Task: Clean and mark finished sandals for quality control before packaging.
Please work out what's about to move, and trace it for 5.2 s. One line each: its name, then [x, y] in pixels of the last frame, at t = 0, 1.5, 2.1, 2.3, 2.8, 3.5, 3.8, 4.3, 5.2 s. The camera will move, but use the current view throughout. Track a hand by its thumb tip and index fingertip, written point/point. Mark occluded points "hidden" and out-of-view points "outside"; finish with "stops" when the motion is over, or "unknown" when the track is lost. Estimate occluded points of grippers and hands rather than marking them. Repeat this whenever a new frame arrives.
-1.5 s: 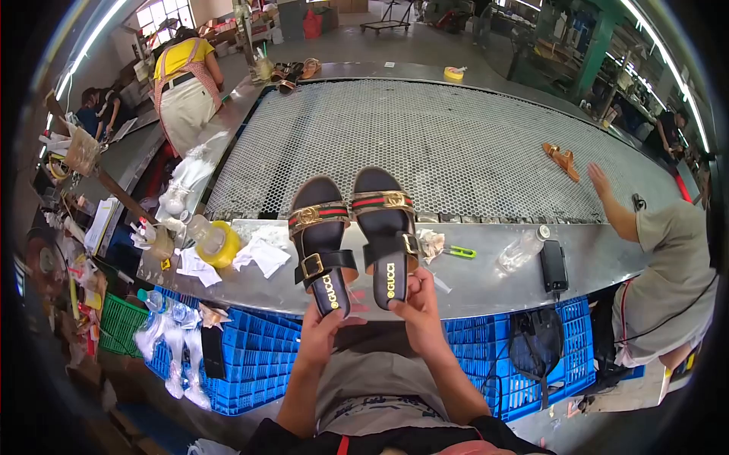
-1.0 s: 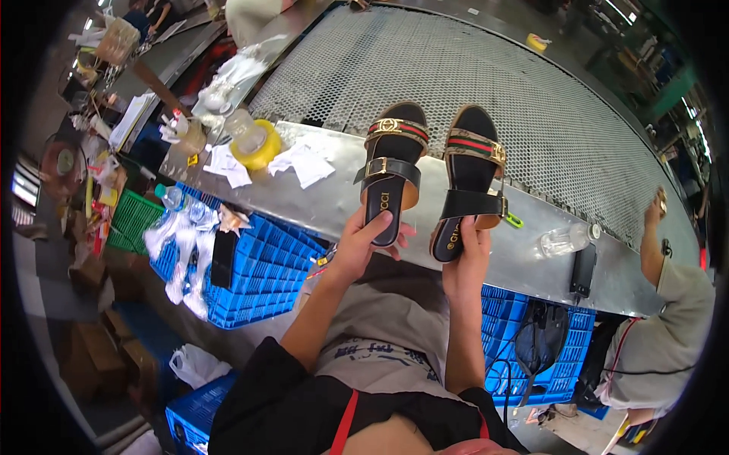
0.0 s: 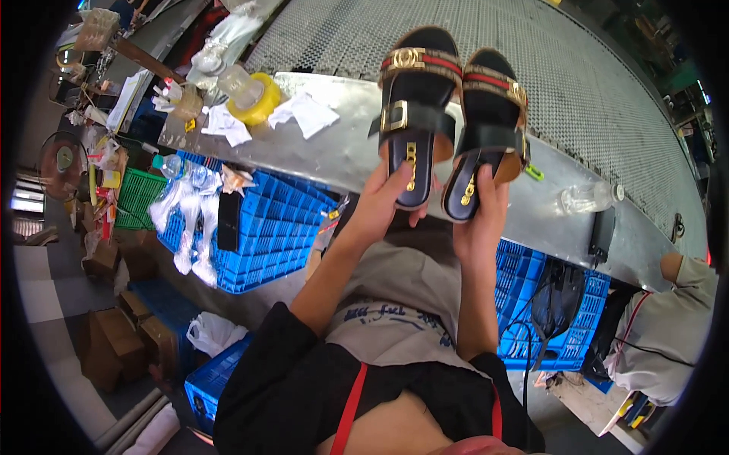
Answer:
black Gucci sandal: [417, 116] [253, 184] [187, 241] [183, 284] [119, 217] hidden hidden hidden hidden
black Gucci sandal: [487, 132] [314, 146] [220, 195] [204, 237] [137, 175] hidden hidden hidden hidden
left hand: [406, 161]/[426, 159] [315, 233]/[288, 209] [246, 259]/[225, 251] [236, 289]/[216, 288] [155, 212]/[139, 212] [160, 204]/[154, 204] [318, 228]/[320, 223] [413, 213]/[419, 210] [411, 170]/[411, 170]
right hand: [481, 168]/[480, 151] [331, 235]/[333, 206] [308, 252]/[294, 209] [334, 247]/[320, 212] [415, 233]/[410, 211] [418, 232]/[410, 226] [410, 242]/[402, 236] [447, 308]/[444, 298] [592, 282]/[588, 279]

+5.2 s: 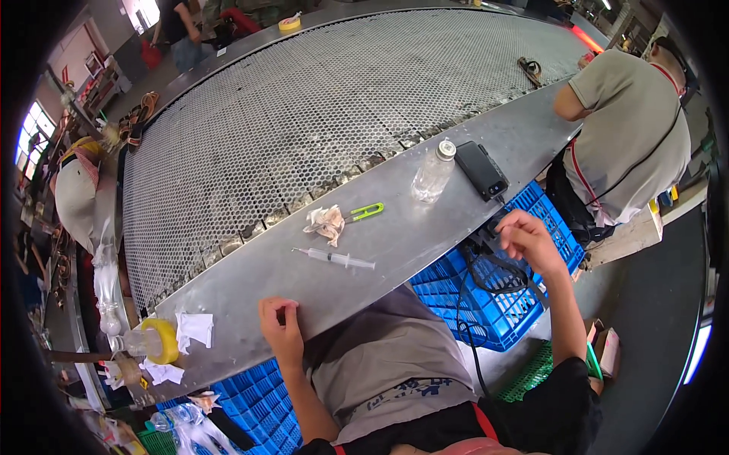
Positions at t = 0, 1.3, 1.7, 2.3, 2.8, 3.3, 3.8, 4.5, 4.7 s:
plastic water bottle with blue-green label: [177, 423] [177, 423] [177, 423] [149, 426] [300, 404] [266, 321] [267, 327] outside hidden
green bottle cap: [150, 426] [150, 426] [150, 426] [136, 431] [251, 417] [211, 331] [174, 415] [241, 366] [247, 364]
left hand: [290, 304]/[289, 306] [299, 318]/[301, 315] [212, 411]/[207, 409] [139, 429]/[128, 424] [280, 441]/[269, 423] [223, 320]/[215, 306] [146, 403]/[156, 373] [242, 368]/[241, 360] [247, 368]/[244, 358]
right hand: [508, 224]/[503, 225] [438, 157]/[461, 130] [444, 167]/[460, 141] [438, 262]/[428, 238] [360, 405]/[302, 397] [293, 329]/[262, 288] [284, 364]/[234, 314] unknown

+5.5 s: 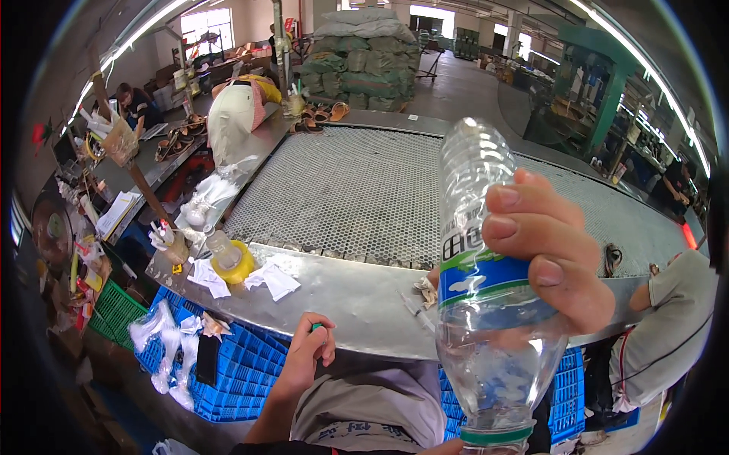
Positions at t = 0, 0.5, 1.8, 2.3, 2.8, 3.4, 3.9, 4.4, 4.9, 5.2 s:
plastic water bottle with blue-green label: [492, 279] [429, 322] [404, 333] [406, 332] [406, 333] [419, 329] [485, 320] [543, 309] [581, 292] [595, 289]
green bottle cap: [317, 328] [322, 329] [350, 325] [349, 325] [369, 318] [345, 316] [344, 320] [349, 321] stops
left hand: [321, 329]/[328, 326] [331, 336]/[330, 325] [355, 332]/[350, 319] [355, 335]/[351, 320] [378, 330]/[376, 306] [352, 325]/[350, 311] [351, 328]/[350, 314] [356, 330]/[355, 316] stops
right hand: [418, 319]/[529, 269] [405, 359]/[412, 280] [385, 354]/[404, 313] [386, 353]/[403, 315] [386, 353]/[405, 314] [398, 350]/[418, 309] [492, 297]/[518, 267] [549, 288]/[592, 279] [586, 287]/[631, 260] [594, 275]/[643, 255]

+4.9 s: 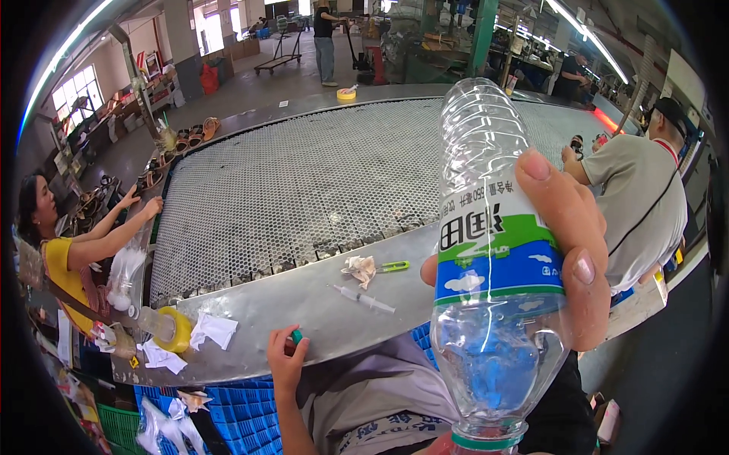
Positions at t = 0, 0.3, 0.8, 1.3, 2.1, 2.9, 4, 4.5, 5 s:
plastic water bottle with blue-green label: [497, 262] [511, 253] [474, 331] [376, 359] [381, 349] [376, 341] outside [151, 437] [149, 412]
green bottle cap: [296, 336] [296, 337] [306, 337] [377, 357] [376, 329] [364, 324] outside [126, 441] [126, 412]
left hand: [306, 342]/[298, 329] [307, 343]/[298, 330] [315, 346]/[304, 330] [393, 383]/[356, 356] [374, 349]/[362, 325] [372, 321]/[365, 303] outside/[136, 452] [119, 418]/[112, 421] [126, 394]/[112, 394]
right hand: [502, 253]/[561, 217] [508, 230]/[579, 203] [469, 279]/[483, 250] [398, 378]/[377, 322] [393, 373]/[385, 325] [389, 377]/[372, 331] [419, 270]/[415, 275] [409, 274]/[406, 279] [407, 280]/[403, 285]

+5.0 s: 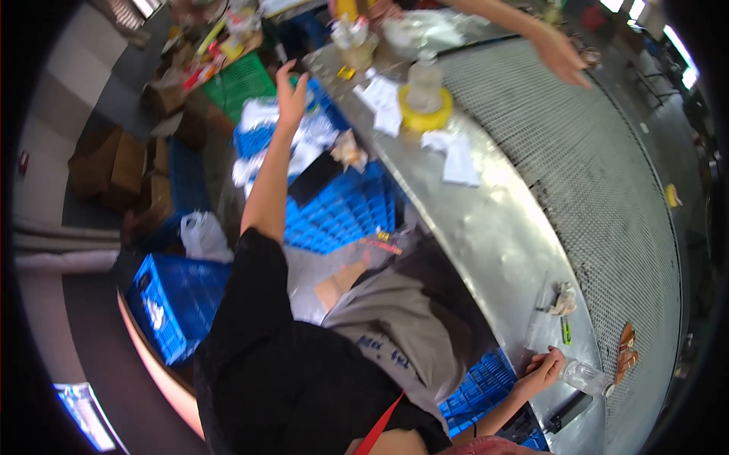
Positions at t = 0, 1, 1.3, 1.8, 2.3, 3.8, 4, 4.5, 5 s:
green bottle cap: [295, 83] [312, 80] stops
tan buckled sandal: [625, 353] [624, 318] [629, 311] [572, 158] [572, 158] [572, 158] [572, 158] hidden hidden
left hand: [312, 76]/[299, 62] [259, 87]/[250, 79] [262, 146]/[270, 143] [417, 257]/[417, 258] [453, 245]/[443, 244] [493, 249]/[480, 250] [493, 251]/[480, 252] [492, 255]/[477, 257] [492, 262]/[477, 264]
right hand: [556, 354]/[549, 349] [626, 341]/[625, 345] [629, 312]/[627, 314] [652, 375]/[655, 364] [530, 367]/[535, 364] [547, 358]/[550, 356] [547, 360]/[549, 358] [544, 366]/[546, 365] [544, 372]/[546, 370]

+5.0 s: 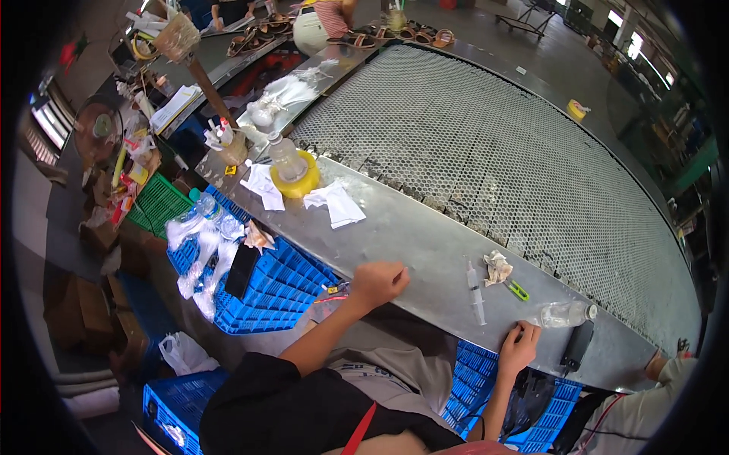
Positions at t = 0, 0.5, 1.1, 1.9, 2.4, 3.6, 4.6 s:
small clear bottle with white cap: [566, 314] [566, 314] [566, 314] [566, 314] [566, 314] [566, 314] [413, 269]
left hand: [404, 271]/[393, 279] [407, 274]/[396, 282] [411, 277]/[400, 285] [415, 281]/[405, 289] [395, 264]/[382, 273] [408, 269]/[398, 274] [400, 317]/[381, 256]
right hand: [520, 328]/[521, 325] [522, 330]/[523, 327] [526, 332]/[528, 330] [526, 337]/[527, 336] [521, 333]/[525, 329] [578, 302]/[610, 303] [485, 324]/[518, 272]

